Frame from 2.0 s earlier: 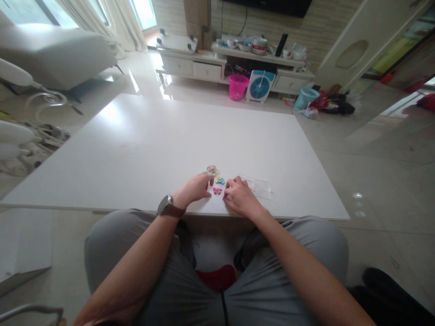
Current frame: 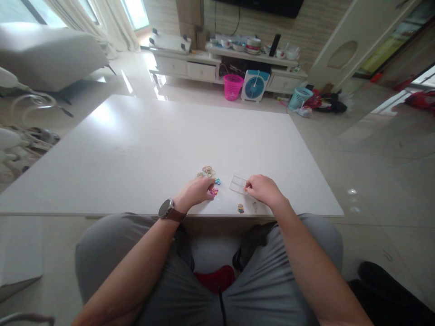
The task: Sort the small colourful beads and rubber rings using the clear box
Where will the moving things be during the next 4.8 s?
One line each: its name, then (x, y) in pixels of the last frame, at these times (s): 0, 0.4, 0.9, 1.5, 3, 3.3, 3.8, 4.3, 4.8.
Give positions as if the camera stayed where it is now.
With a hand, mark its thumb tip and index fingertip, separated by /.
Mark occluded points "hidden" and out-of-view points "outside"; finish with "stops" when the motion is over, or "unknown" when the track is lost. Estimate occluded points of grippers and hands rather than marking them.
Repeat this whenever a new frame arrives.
left hand: (211, 195)/(210, 192) (209, 197)/(207, 191) (209, 197)/(207, 192) (209, 197)/(208, 192) (198, 189)/(200, 183) (199, 189)/(200, 183) (200, 189)/(202, 183) (201, 191)/(201, 185) (198, 189)/(204, 189)
right hand: (249, 189)/(247, 190) (247, 189)/(246, 191) (247, 194)/(244, 194) (246, 193)/(245, 194) (223, 173)/(218, 174) (223, 175)/(218, 174) (224, 176)/(218, 176) (228, 176)/(215, 174) (267, 170)/(264, 169)

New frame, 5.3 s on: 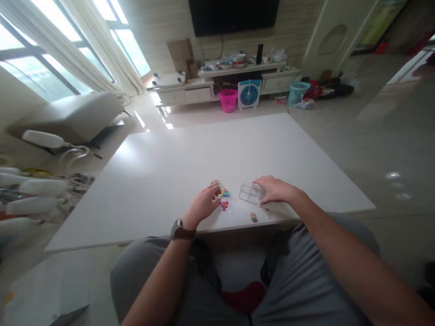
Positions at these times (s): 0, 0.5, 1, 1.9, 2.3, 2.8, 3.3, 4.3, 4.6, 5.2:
clear compartment box: (250, 192) (251, 196) (249, 195) (237, 198) (249, 194) stops
left hand: (221, 200)/(223, 199) (218, 200)/(220, 199) (221, 199)/(222, 198) (241, 200)/(236, 184) (233, 192)/(228, 184) (230, 192)/(229, 188) (228, 190)/(227, 187) (218, 185)/(218, 184) (218, 197)/(220, 195) (224, 211)/(231, 207)
right hand: (263, 204)/(253, 186) (260, 205)/(247, 183) (267, 192)/(259, 176) (242, 211)/(228, 188) (253, 201)/(242, 182) (247, 205)/(238, 188) (266, 199)/(257, 181) (265, 193)/(254, 187) (270, 190)/(257, 185) (270, 189)/(259, 184)

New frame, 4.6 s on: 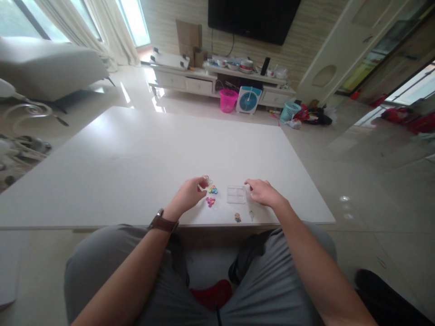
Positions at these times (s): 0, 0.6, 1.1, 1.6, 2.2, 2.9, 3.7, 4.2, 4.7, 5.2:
coral bead: hidden hidden hidden hidden hidden hidden (215, 198) (240, 188) stops
left hand: (206, 191)/(208, 189) (208, 206)/(216, 203) (211, 204)/(215, 205) (213, 204)/(212, 204) (214, 204)/(214, 207) (213, 207)/(215, 204) (210, 205)/(211, 205) (207, 203)/(209, 204) (210, 201)/(209, 203) (211, 201)/(211, 201)
right hand: (255, 194)/(244, 187) (256, 193)/(246, 186) (252, 192)/(244, 186) (250, 192)/(244, 186) (248, 193)/(243, 188) (247, 194)/(243, 190) (217, 205)/(218, 206) (242, 189)/(240, 191) stops

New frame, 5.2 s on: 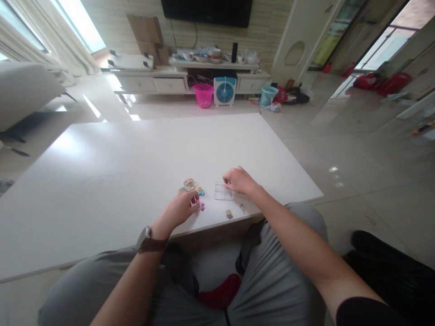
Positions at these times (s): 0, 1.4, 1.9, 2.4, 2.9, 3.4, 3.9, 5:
pink bead: hidden (206, 189) (226, 187) (227, 189) hidden hidden hidden hidden
pink bead: hidden hidden hidden hidden (195, 208) (205, 202) (228, 186) (226, 192)
left hand: (198, 203)/(198, 204) (207, 189)/(210, 190) (200, 204)/(201, 204) (195, 211)/(196, 214) (196, 209)/(196, 211) (207, 204)/(204, 205) (214, 207)/(222, 199) (203, 203)/(211, 200)
right hand: (226, 184)/(227, 185) (207, 192)/(208, 191) (227, 189)/(227, 189) (227, 190)/(227, 190) (230, 187)/(228, 188) (206, 203)/(206, 202) (229, 187)/(230, 188) (233, 185)/(229, 187)

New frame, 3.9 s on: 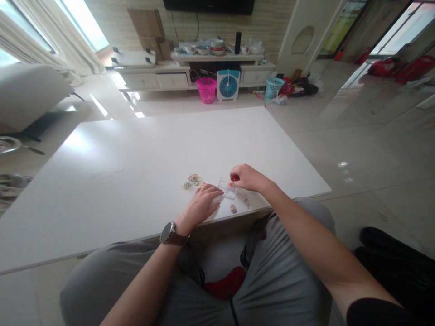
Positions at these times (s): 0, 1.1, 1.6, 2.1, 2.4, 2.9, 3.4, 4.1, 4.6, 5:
pink bead: hidden hidden (199, 202) (210, 187) (212, 188) (211, 189) (213, 187) (229, 186) (231, 186) hidden
left hand: (219, 203)/(226, 195) (207, 198)/(215, 195) (198, 201)/(205, 202) (210, 187)/(205, 187) (212, 188)/(205, 188) (212, 189)/(206, 189) (214, 188)/(204, 191) (204, 197)/(207, 195) (202, 199)/(205, 198) (201, 203)/(207, 200)
right hand: (234, 183)/(234, 184) (237, 181)/(234, 183) (239, 183)/(234, 185) (221, 189)/(220, 190) (213, 190)/(214, 191) (213, 191)/(211, 190) (214, 188)/(213, 189) (231, 185)/(232, 186) (231, 187)/(234, 187) (231, 187)/(234, 190)

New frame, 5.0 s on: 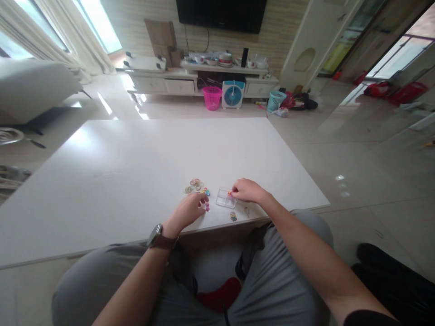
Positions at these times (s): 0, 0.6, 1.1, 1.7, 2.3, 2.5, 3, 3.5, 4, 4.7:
magenta bead: (207, 208) (208, 208) (206, 211) (210, 206) (232, 193) stops
left hand: (202, 208)/(208, 205) (206, 209)/(210, 211) (206, 210)/(206, 211) (210, 205)/(207, 209) (206, 205)/(208, 205) (205, 205)/(207, 205) (215, 201)/(214, 200) (218, 199)/(215, 193) (200, 197)/(206, 193) (203, 201)/(207, 200)
right hand: (232, 194)/(234, 197) (236, 191)/(236, 193) (228, 193)/(227, 195) (210, 208)/(210, 209) (236, 191)/(232, 192) (237, 193)/(233, 194) (226, 196)/(223, 195) (223, 195)/(222, 196) (235, 190)/(231, 188) (235, 191)/(231, 190)

